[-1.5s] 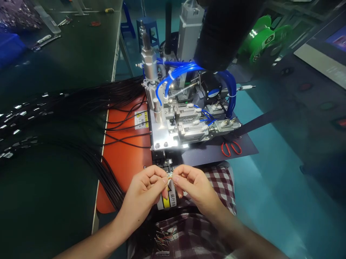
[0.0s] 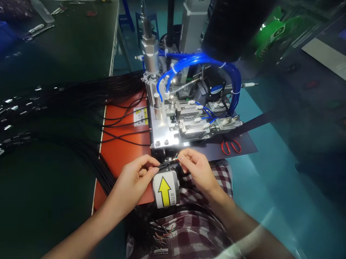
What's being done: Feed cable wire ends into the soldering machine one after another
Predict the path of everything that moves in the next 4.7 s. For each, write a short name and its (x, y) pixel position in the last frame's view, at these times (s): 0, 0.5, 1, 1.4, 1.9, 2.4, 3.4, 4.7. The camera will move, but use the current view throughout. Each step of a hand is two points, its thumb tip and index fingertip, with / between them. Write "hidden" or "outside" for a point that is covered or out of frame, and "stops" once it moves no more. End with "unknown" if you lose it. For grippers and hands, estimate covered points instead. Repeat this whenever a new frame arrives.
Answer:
black cable with stripped wire ends: (164, 165) (169, 161) stops
left hand: (158, 168)/(161, 167) (148, 167)/(164, 160) (148, 167)/(167, 160) (151, 165)/(167, 160) (149, 165)/(167, 160) (148, 167)/(166, 160) (148, 166)/(166, 160) (153, 165)/(163, 160)

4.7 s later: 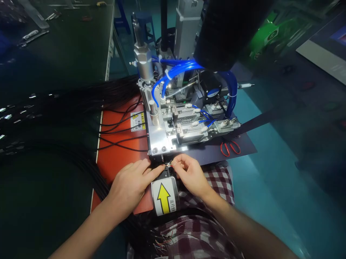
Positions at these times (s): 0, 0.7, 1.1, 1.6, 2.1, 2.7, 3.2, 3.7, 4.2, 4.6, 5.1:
black cable with stripped wire ends: (167, 166) (166, 167) (166, 166) (166, 167) (166, 166) (166, 166) (167, 169) (145, 176) (146, 174) (145, 173) (140, 152)
left hand: (152, 172)/(162, 166) (150, 173)/(163, 166) (149, 172)/(162, 166) (149, 172)/(162, 166) (151, 174)/(163, 166) (151, 176)/(164, 167) (154, 179)/(166, 169) (129, 198)/(140, 174) (122, 194)/(141, 174) (123, 194)/(141, 174) (130, 165)/(140, 150)
right hand: (172, 163)/(174, 167) (170, 160)/(172, 164) (172, 161)/(172, 166) (173, 166)/(174, 171) (171, 161)/(173, 167) (170, 161)/(173, 169) (169, 163)/(172, 170) (169, 163)/(172, 170) (169, 163)/(172, 170) (183, 164)/(181, 170) (183, 170)/(185, 177)

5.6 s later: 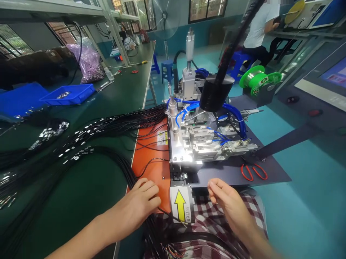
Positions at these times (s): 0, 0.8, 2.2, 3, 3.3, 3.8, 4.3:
black cable with stripped wire ends: (164, 212) (183, 188) (186, 183) (188, 184) (188, 185) (189, 185) (188, 187)
left hand: (156, 205)/(156, 213) (176, 196)/(177, 195) (185, 183)/(187, 191) (190, 183)/(187, 189) (191, 184)/(189, 190) (192, 185)/(189, 191) (192, 188)/(188, 193)
right hand: (209, 182)/(211, 192) (196, 184)/(197, 191) (192, 179)/(195, 189) (191, 184)/(193, 190) stops

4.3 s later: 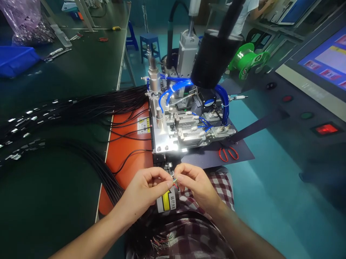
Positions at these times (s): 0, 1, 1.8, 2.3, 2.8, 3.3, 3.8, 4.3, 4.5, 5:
black cable with stripped wire ends: (174, 181) (173, 177) (172, 177) (173, 177) (168, 168) (169, 165) stops
left hand: (177, 181)/(173, 187) (175, 177)/(170, 183) (174, 175)/(170, 183) (176, 178)/(173, 185) (160, 169)/(167, 169) (158, 170)/(169, 166) stops
right hand: (176, 176)/(178, 181) (174, 176)/(175, 179) (174, 175)/(176, 179) (173, 174)/(177, 181) (174, 163)/(177, 170) (173, 161)/(176, 167) stops

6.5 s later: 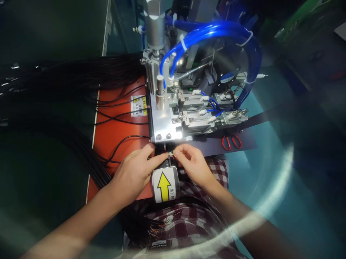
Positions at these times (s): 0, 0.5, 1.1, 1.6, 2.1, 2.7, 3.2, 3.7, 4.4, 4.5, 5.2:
right hand: (173, 151)/(176, 158) (175, 150)/(177, 157) (177, 149)/(177, 156) (174, 153)/(175, 155) (181, 157)/(177, 154) (181, 159)/(177, 153) (180, 160)/(175, 157) (180, 159)/(176, 156) (178, 155)/(176, 158) stops

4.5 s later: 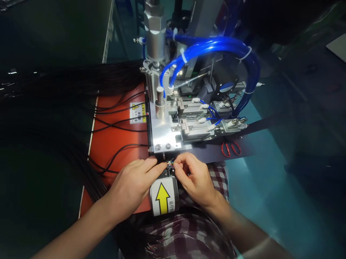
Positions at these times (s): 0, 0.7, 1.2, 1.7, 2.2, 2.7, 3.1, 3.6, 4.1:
right hand: (178, 164)/(176, 167) (178, 163)/(177, 167) (178, 163)/(177, 167) (178, 162)/(176, 166) (177, 162)/(176, 165) (176, 161)/(176, 165) (177, 161)/(176, 166) (176, 159)/(176, 166) (178, 156)/(178, 165)

